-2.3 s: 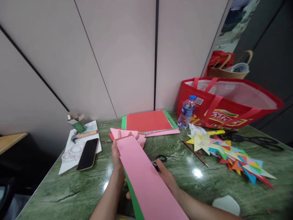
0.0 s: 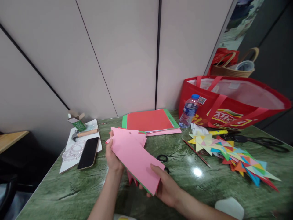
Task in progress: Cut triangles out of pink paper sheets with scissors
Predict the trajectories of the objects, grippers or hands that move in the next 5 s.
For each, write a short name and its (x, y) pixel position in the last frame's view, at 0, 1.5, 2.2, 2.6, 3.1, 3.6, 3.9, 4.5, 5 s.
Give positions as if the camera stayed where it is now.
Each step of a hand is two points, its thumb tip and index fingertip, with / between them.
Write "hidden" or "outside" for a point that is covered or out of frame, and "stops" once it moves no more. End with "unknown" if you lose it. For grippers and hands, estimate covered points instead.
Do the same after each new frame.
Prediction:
bunch of pink, green and red paper strips: (135, 161) (178, 130) stops
small black-handled scissors: (161, 162) (161, 162) (173, 146) (178, 146) stops
stack of folded paper triangles: (136, 139) hidden hidden (137, 147) (143, 144) (147, 148) (147, 148) (147, 147) (142, 149)
creased pink paper sheet: hidden (133, 147) (137, 146) (139, 145) (145, 143) (149, 147) (149, 147) (149, 146) (151, 144)
right hand: (148, 165)/(140, 168) (165, 149)/(166, 144) (174, 146)/(172, 143) unknown

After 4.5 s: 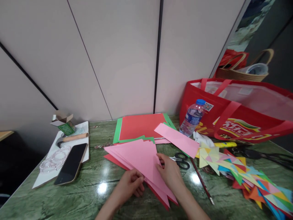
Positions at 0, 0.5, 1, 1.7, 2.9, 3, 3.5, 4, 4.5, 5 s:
stack of folded paper triangles: (141, 161) (133, 167) (125, 160) stops
creased pink paper sheet: (144, 159) (145, 159) (120, 181) (131, 172) (141, 159) (144, 157) (144, 165) (149, 170) (144, 194) (141, 186)
left hand: (148, 177)/(143, 180) (151, 197)/(149, 180) (107, 164)/(119, 150) (127, 176)/(126, 165) (127, 172)/(130, 165) (129, 173)/(133, 166) (129, 171)/(126, 165) (130, 185)/(130, 172) (144, 170)/(143, 169) (134, 158)/(132, 155)
right hand: (158, 165)/(154, 155) (154, 161)/(151, 162) (135, 209)/(124, 182) outside/(123, 187) (165, 168)/(167, 168) (167, 158)/(167, 160) (163, 161)/(165, 162) (169, 157)/(171, 148) (156, 168)/(157, 151) (144, 179)/(147, 162)

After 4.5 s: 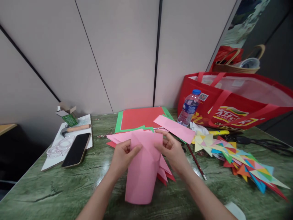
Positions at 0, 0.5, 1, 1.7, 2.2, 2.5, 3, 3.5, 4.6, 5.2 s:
creased pink paper sheet: (143, 166) (141, 161) (141, 170) (146, 174) (145, 174) (145, 174) (146, 174) (146, 174) (141, 177) (148, 145)
left hand: (143, 146)/(142, 147) (134, 138)/(133, 137) (138, 141)/(137, 145) (138, 142)/(140, 148) (138, 143)/(141, 143) (138, 143)/(141, 143) (138, 143)/(140, 141) (137, 143)/(141, 142) (147, 157)/(143, 133) (132, 139)/(130, 138)
right hand: (154, 144)/(155, 133) (144, 155)/(146, 144) (145, 155)/(144, 148) (149, 151)/(149, 144) (148, 152)/(148, 144) (148, 152)/(148, 145) (148, 152)/(148, 144) (147, 152)/(148, 145) (147, 146)/(148, 152) (173, 128)/(171, 131)

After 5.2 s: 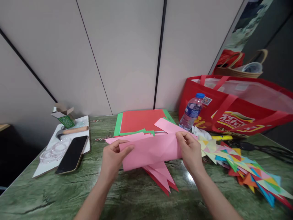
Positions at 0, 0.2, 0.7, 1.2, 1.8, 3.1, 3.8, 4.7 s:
left hand: (134, 146)/(131, 144) (132, 143)/(132, 142) (130, 143)/(129, 142) (129, 143)/(128, 143) (129, 143)/(128, 143) (131, 145)/(128, 147) (129, 145)/(127, 147) (123, 141)/(121, 141)
right hand: (177, 134)/(175, 137) (180, 135)/(177, 137) (180, 136)/(177, 138) (179, 136)/(176, 139) (182, 137)/(178, 140) (181, 136)/(178, 137) (181, 136)/(178, 138) (183, 137)/(179, 139)

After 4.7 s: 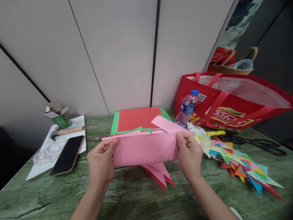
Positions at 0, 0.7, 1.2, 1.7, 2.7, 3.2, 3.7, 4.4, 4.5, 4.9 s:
left hand: (119, 139)/(117, 139) (114, 137)/(111, 137) (115, 137)/(112, 136) (118, 139)/(116, 139) (119, 141)/(118, 140) (116, 141)/(117, 139) (114, 137)/(112, 136) (115, 138)/(113, 137) (115, 138)/(113, 137) (114, 139)/(115, 139)

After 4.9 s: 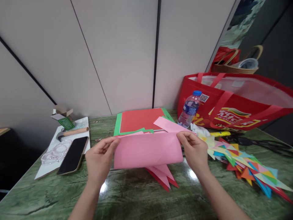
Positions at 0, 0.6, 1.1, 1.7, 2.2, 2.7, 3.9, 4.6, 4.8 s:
stack of folded paper triangles: (160, 173) (160, 173) (160, 173) (143, 143) (143, 134) stops
creased pink paper sheet: (148, 150) (150, 139) (145, 162) (132, 174) (139, 161) (144, 173) (143, 176) stops
left hand: (118, 140)/(118, 139) (125, 156)/(132, 153) (115, 148)/(113, 156) (109, 160)/(107, 163) (116, 153)/(116, 155) (123, 161)/(121, 159) (130, 167)/(129, 160) unknown
right hand: (179, 135)/(176, 136) (187, 131)/(184, 133) (170, 139)/(170, 144) (156, 155)/(157, 160) (159, 146)/(162, 150) (164, 156)/(164, 159) (161, 160)/(158, 162) (151, 170)/(146, 171) (146, 180)/(145, 177)

